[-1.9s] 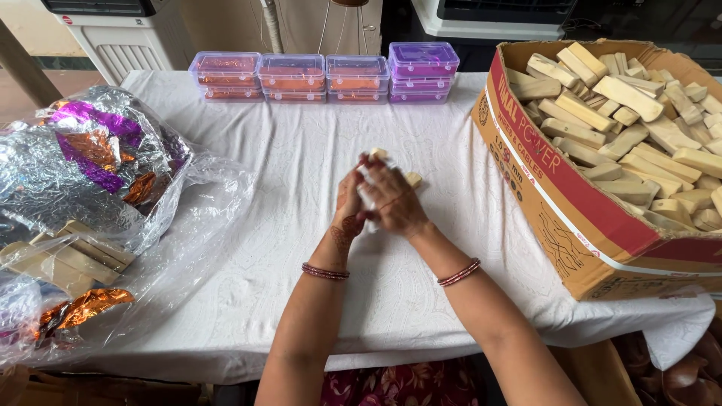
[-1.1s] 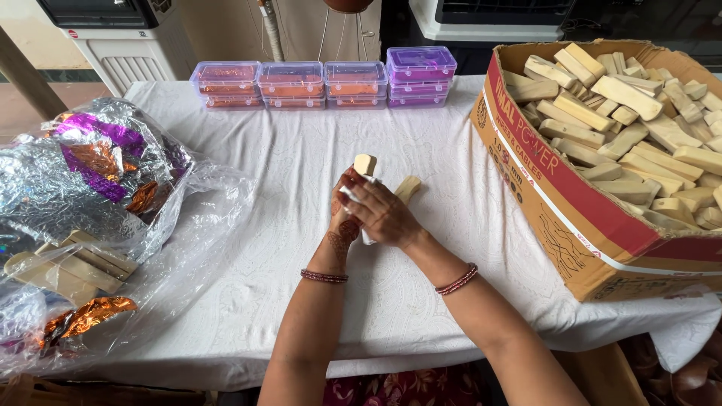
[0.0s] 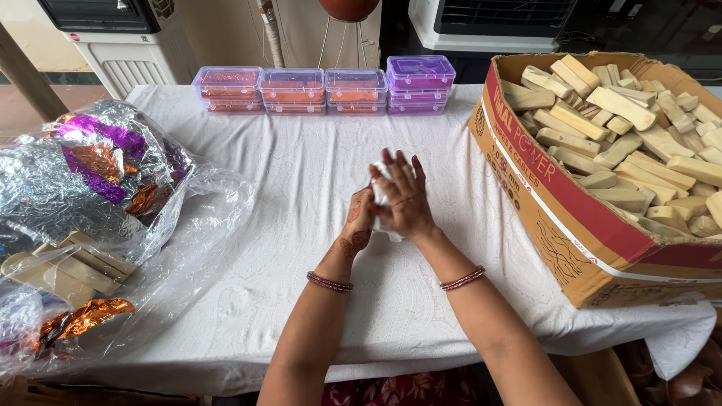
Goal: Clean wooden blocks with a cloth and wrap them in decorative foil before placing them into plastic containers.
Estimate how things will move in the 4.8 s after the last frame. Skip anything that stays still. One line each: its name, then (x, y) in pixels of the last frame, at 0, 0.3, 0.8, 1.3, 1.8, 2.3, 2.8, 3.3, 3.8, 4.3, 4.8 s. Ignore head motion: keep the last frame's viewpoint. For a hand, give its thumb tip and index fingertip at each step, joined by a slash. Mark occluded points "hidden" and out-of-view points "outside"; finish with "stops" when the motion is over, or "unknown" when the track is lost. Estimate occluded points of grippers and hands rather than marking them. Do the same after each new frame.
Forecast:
white cloth: (382, 192) (367, 203) (367, 181) (370, 192) (359, 210) (366, 201) (358, 204) (355, 194) (357, 211) (398, 221) (397, 174)
pale wooden block: (365, 172) (364, 170) (364, 172) (364, 174) (364, 172) (357, 173) (360, 172) (363, 172) (359, 170) (350, 191) (334, 210)
pale wooden block: (407, 189) (407, 189) (407, 189) (407, 189) (407, 189) (407, 189) (407, 189) (407, 189) (407, 189) (394, 183) (381, 177)
left hand: (376, 190)/(387, 193) (354, 183)/(371, 174) (352, 184)/(374, 174) (350, 182)/(370, 175) (353, 180)/(372, 175) (359, 180)/(374, 172) (351, 180)/(367, 173) (355, 183)/(374, 180) (351, 182)/(369, 177) (363, 200)/(360, 185) (380, 186)/(377, 171)
right hand: (369, 207)/(373, 167) (363, 209)/(360, 175) (363, 206)/(363, 170) (362, 208)/(364, 178) (352, 212)/(356, 184) (365, 200)/(364, 171) (360, 199)/(358, 177) (360, 203)/(357, 179) (354, 209)/(354, 177) (374, 201)/(397, 174) (384, 176)/(390, 158)

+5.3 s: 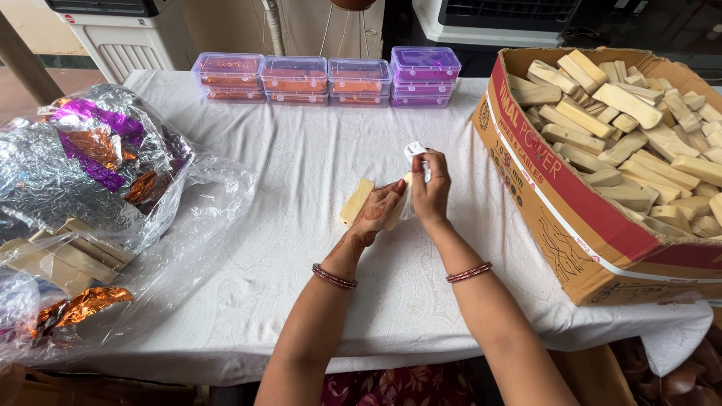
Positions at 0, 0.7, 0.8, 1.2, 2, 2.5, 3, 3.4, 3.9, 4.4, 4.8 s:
white cloth: (416, 158) (412, 161) (373, 180) (421, 155) (384, 168) (379, 171) (364, 178) (405, 203) (400, 206) (385, 221) (378, 224)
pale wooden block: (357, 201) (357, 201) (357, 201) (357, 201) (357, 201) (357, 201) (357, 201) (357, 201) (367, 195) (381, 180) (374, 178)
pale wooden block: (398, 201) (384, 186) (386, 187) (392, 192) hidden hidden (386, 164) (355, 175) (360, 185) (348, 168) (362, 182)
left hand: (399, 186)/(407, 188) (379, 176)/(383, 168) (365, 177)/(382, 170) (382, 184)/(388, 168) (381, 180)/(392, 177) (383, 184)/(390, 178) (357, 174)/(371, 173) (354, 172)/(347, 162) (366, 204)/(352, 171) (357, 172)/(348, 156) (353, 170)/(350, 151)
right hand: (411, 165)/(414, 157) (410, 175)/(407, 167) (375, 200)/(379, 181) (411, 163)/(412, 161) (377, 186)/(378, 164) (373, 191)/(375, 162) (360, 213)/(358, 173) (410, 162)/(412, 165) (397, 167)/(400, 170) (368, 190)/(374, 175) (372, 195)/(385, 168)

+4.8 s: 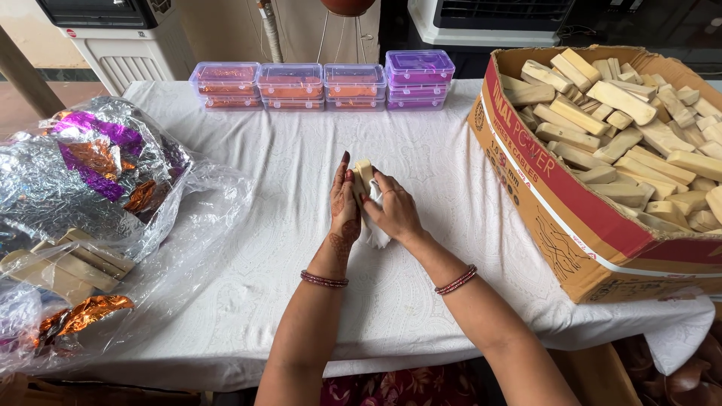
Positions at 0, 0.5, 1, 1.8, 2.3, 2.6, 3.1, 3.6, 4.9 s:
white cloth: (376, 226) (392, 197) (409, 212) (406, 191) (410, 212) (369, 179) (416, 204) (397, 174) (399, 174)
pale wooden block: (365, 178) (377, 185) (381, 188) (379, 189) (381, 189) (384, 189) (388, 188) (379, 193) (390, 189)
pale wooden block: (358, 184) (374, 196) (385, 202) stops
left hand: (350, 173)/(346, 155) (376, 210)/(367, 172) (389, 217)/(368, 198) (388, 222)/(363, 196) (388, 221)/(363, 197) (378, 217)/(361, 193) (389, 222)/(364, 198) (390, 221)/(367, 198) (390, 213)/(383, 163)
right hand: (370, 197)/(381, 170) (389, 208)/(384, 175) (395, 184)/(397, 177) (399, 171)/(399, 167) (400, 176)/(401, 172) (369, 190)/(368, 183) (408, 170)/(408, 168) (388, 180)/(391, 178) (394, 184)/(396, 175)

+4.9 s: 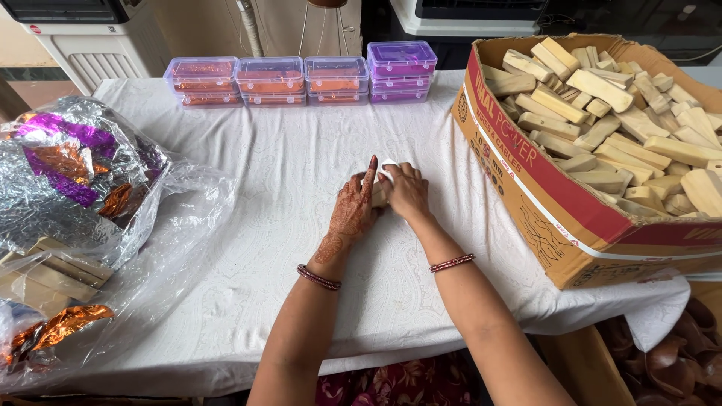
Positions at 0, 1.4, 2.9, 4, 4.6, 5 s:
white cloth: (388, 168) (349, 179) (393, 188) (359, 162) (345, 174) (333, 190)
pale wooden block: (379, 189) (397, 163) (388, 197) hidden (377, 150) (363, 157)
pale wooden block: (379, 200) (386, 158) (382, 197) (353, 189) (364, 148) (347, 156)
left hand: (380, 209)/(371, 158) (358, 180)/(377, 176) (386, 186)/(388, 171) (341, 174)/(348, 174) (337, 172)/(358, 170) (347, 183)/(360, 174)
right hand: (383, 179)/(385, 169) (349, 214)/(339, 175) (397, 159)/(392, 157) (351, 198)/(356, 161) (339, 210)/(336, 169) (342, 208)/(340, 176)

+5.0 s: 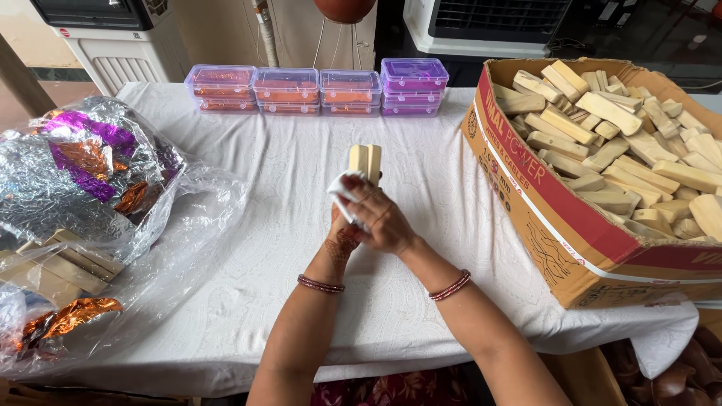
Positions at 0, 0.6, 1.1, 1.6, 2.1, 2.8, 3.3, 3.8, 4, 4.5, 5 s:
white cloth: (344, 194) (386, 214) (373, 184) (401, 152) (359, 176) (390, 161) (349, 196) (385, 221) (396, 183) (392, 181) (382, 176)
pale wooden block: (373, 165) (349, 189) (364, 199) (379, 209) (379, 214) (379, 221) (357, 169) (360, 187) (373, 196) (370, 197) (367, 198)
pale wooden block: (358, 164) (347, 183) (358, 190) (372, 202) (372, 209) (372, 218) (343, 169) (352, 187) (371, 190) (373, 206) (370, 207)
left hand: (357, 189)/(369, 181) (344, 175)/(326, 170) (353, 180)/(363, 173) (373, 186)/(382, 177) (344, 181)/(355, 173) (372, 190)/(384, 186) (331, 182)/(348, 175) (350, 183)/(328, 159) (368, 193)/(350, 169) (372, 223)/(346, 168) (376, 223)/(342, 166)
right hand: (352, 212)/(351, 181) (376, 189)/(372, 186) (361, 197)/(373, 162) (375, 186)/(396, 144) (355, 210)/(358, 164) (371, 193)/(387, 150) (348, 223)/(344, 185) (365, 201)/(367, 183) (388, 190)/(393, 177) (385, 191)/(389, 184) (378, 188)/(379, 176)

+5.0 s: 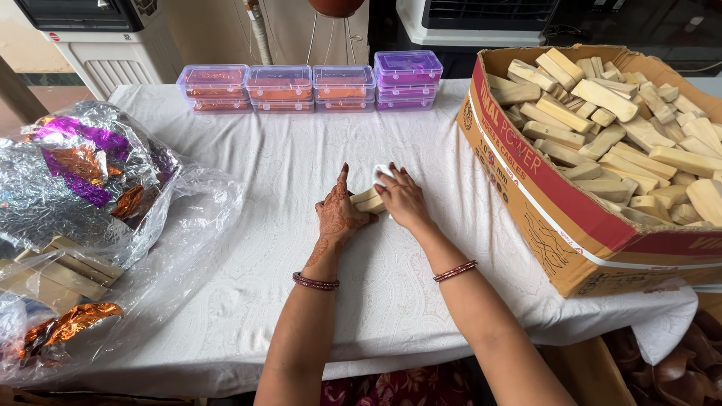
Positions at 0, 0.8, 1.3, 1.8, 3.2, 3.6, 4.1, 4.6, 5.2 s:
white cloth: (381, 174) (387, 177) (399, 178) (397, 175) (395, 176) (376, 183) (404, 162) (421, 152) (398, 185)
pale wooden block: (367, 196) (368, 199) (377, 199) (374, 198) (371, 196) (361, 195) (381, 178) (399, 194) (383, 192)
pale wooden block: (370, 205) (372, 208) (380, 208) (379, 206) (375, 205) (363, 204) (375, 180) (389, 190) (381, 185)
left hand: (377, 221)/(340, 164) (373, 224)/(348, 166) (371, 225)/(348, 169) (379, 224)/(343, 166) (377, 221)/(342, 164) (375, 211)/(368, 179) (380, 196)/(372, 171) (383, 190)/(387, 180) (382, 188)/(362, 166)
right hand: (377, 186)/(378, 174) (377, 189)/(386, 176) (389, 183)/(392, 174) (388, 181)/(391, 175) (386, 186)/(390, 177) (370, 193)/(373, 180) (398, 169)/(397, 163) (417, 163)/(412, 149) (399, 167)/(392, 172)

